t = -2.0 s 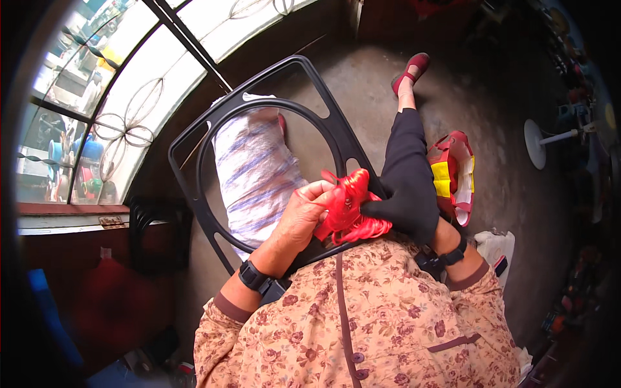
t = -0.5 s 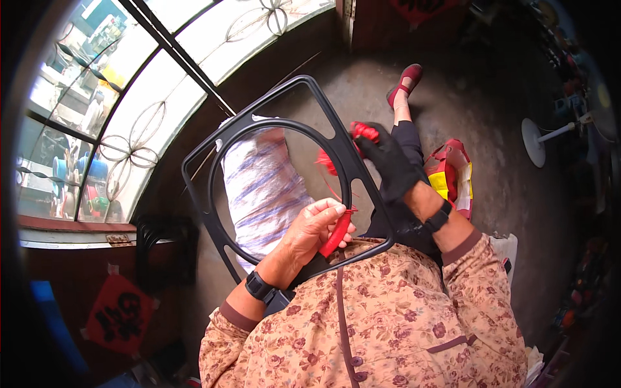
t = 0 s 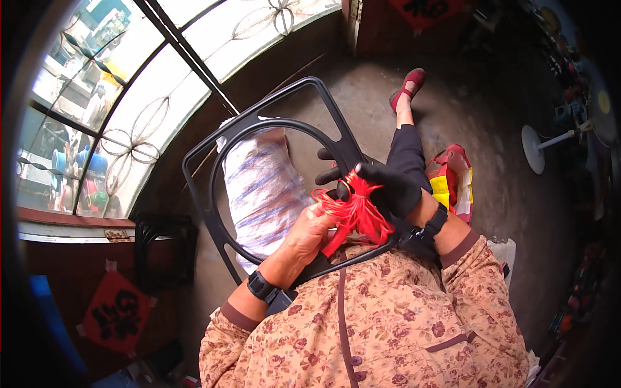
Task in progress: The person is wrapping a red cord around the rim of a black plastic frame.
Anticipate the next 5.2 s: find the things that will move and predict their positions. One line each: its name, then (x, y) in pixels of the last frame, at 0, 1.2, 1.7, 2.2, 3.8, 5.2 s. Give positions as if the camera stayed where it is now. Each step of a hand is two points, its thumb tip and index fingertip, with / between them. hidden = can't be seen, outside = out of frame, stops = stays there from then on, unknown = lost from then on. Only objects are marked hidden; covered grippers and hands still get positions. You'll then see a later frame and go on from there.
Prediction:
bundle of red cord: (359, 206) (417, 207) (467, 199) (317, 170) (421, 188) (420, 223)
left hand: (343, 208)/(350, 203) (337, 201)/(341, 205) (340, 193)/(344, 197) (343, 208)/(345, 212) (338, 197)/(340, 203) (342, 200)/(344, 206)
right hand: (362, 152)/(326, 160) (418, 208)/(412, 198) (481, 178)/(468, 179) (348, 154)/(336, 147) (432, 174)/(428, 165) (413, 200)/(402, 199)

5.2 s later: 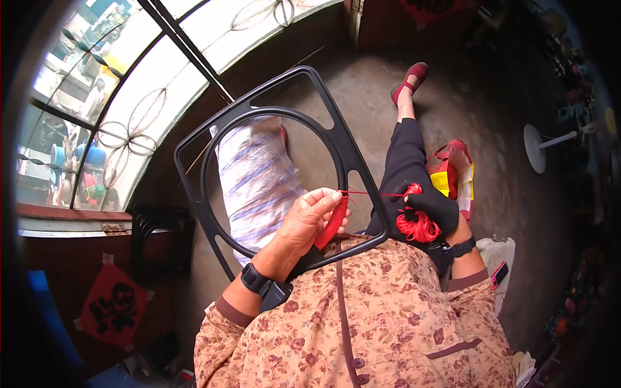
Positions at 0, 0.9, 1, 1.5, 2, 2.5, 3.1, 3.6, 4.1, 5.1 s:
bundle of red cord: (417, 218) (443, 203) (434, 202) (307, 176) (355, 207) (409, 209) (431, 195) (484, 164) (370, 139) (358, 222)
right hand: (410, 195)/(399, 193) (437, 183)/(433, 181) (427, 178)/(428, 172) (337, 152)/(323, 147) (357, 200)/(347, 191) (407, 188)/(392, 187) (438, 162)/(426, 168) (491, 153)/(477, 149) (376, 140)/(376, 129) (361, 219)/(358, 205)

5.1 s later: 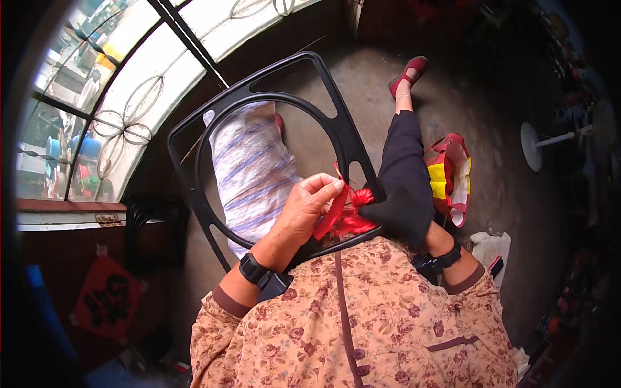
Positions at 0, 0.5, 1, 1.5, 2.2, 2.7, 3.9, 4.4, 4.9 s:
bundle of red cord: (355, 213) (451, 189) (460, 182) (320, 179) (360, 218) (483, 176) (365, 186) (358, 213) (491, 179)
right hand: (358, 209)/(355, 195) (464, 162)/(453, 161) (472, 164)/(464, 163) (339, 148)/(326, 137) (363, 208)/(353, 198) (498, 155)/(486, 150) (358, 147)/(322, 146) (361, 206)/(348, 201) (500, 166)/(495, 158)

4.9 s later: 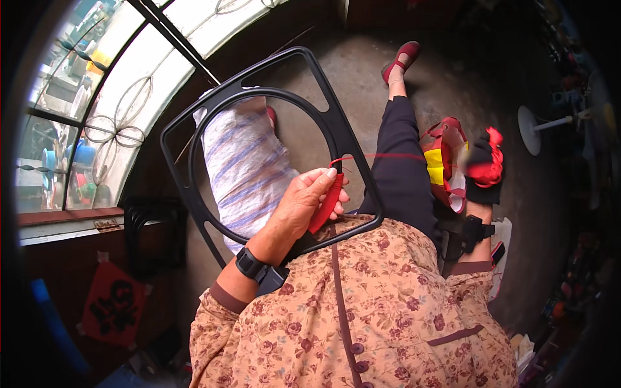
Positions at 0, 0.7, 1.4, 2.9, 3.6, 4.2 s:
black plastic frame with round opening: (265, 163) (265, 166) (263, 168) (254, 172) (242, 173) (235, 177)
bundle of red cord: (488, 163) (430, 170) (431, 171) (417, 116) (386, 87) (257, 160)
left hand: (331, 169)/(344, 182) (332, 180)/(345, 189) (328, 175)/(340, 180) (321, 161)/(328, 167) (301, 147)/(314, 153) (300, 160)/(314, 160)
right hand: (497, 150)/(491, 141) (425, 174)/(430, 171) (425, 173)/(431, 169) (412, 124)/(417, 100) (379, 93)/(382, 76) (268, 129)/(256, 130)

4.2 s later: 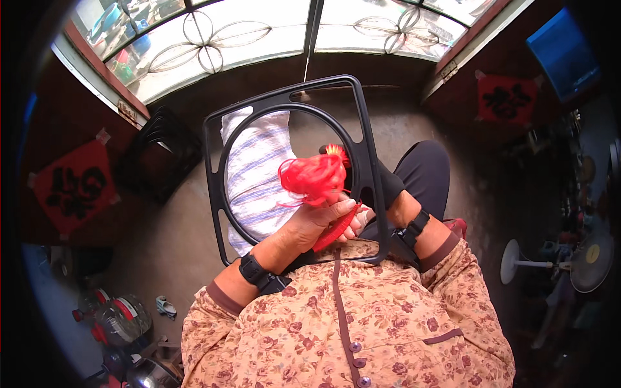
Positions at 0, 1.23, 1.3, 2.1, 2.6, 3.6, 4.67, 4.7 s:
bundle of red cord: (316, 176) (451, 206) (472, 212) (326, 176) (360, 221) (463, 235) (354, 209) (356, 212)
left hand: (352, 202)/(358, 208) (339, 189)/(341, 197) (342, 189)/(344, 197) (349, 209)/(351, 213) (348, 202)/(349, 206) (344, 194)/(347, 199) (347, 209)/(354, 205) (347, 210)/(354, 206)
right hand: (346, 161)/(332, 152) (481, 201)/(465, 191) (495, 209)/(481, 199) (352, 186)/(350, 166) (365, 210)/(359, 198) (486, 223)/(478, 210) (366, 207)/(359, 191) (368, 211)/(360, 196)

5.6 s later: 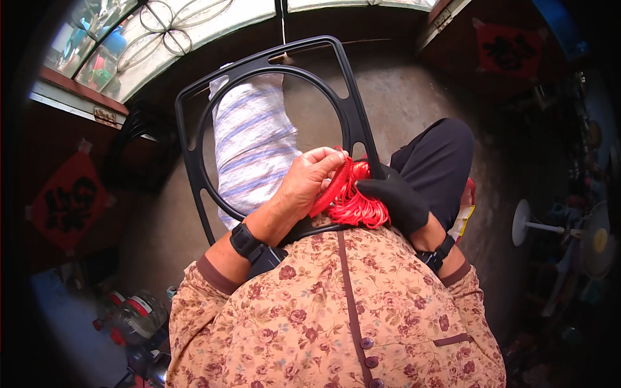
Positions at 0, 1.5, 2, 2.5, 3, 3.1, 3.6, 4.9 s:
bundle of red cord: (356, 197) (367, 175) (366, 202) (438, 213) (449, 185) (457, 186) (482, 178) (362, 183)
left hand: (342, 152)/(345, 159) (343, 160)/(353, 159) (347, 158)/(350, 162) (348, 150)/(354, 154) (346, 144)/(353, 154) (347, 144)/(355, 153) (346, 149)/(355, 159) (352, 161)/(354, 162)
right hand: (366, 179)/(355, 171) (377, 111)/(330, 123) (359, 184)/(354, 171) (467, 211)/(428, 183) (475, 175)/(453, 161) (485, 173)/(465, 157) (498, 165)/(494, 158) (366, 187)/(358, 172)

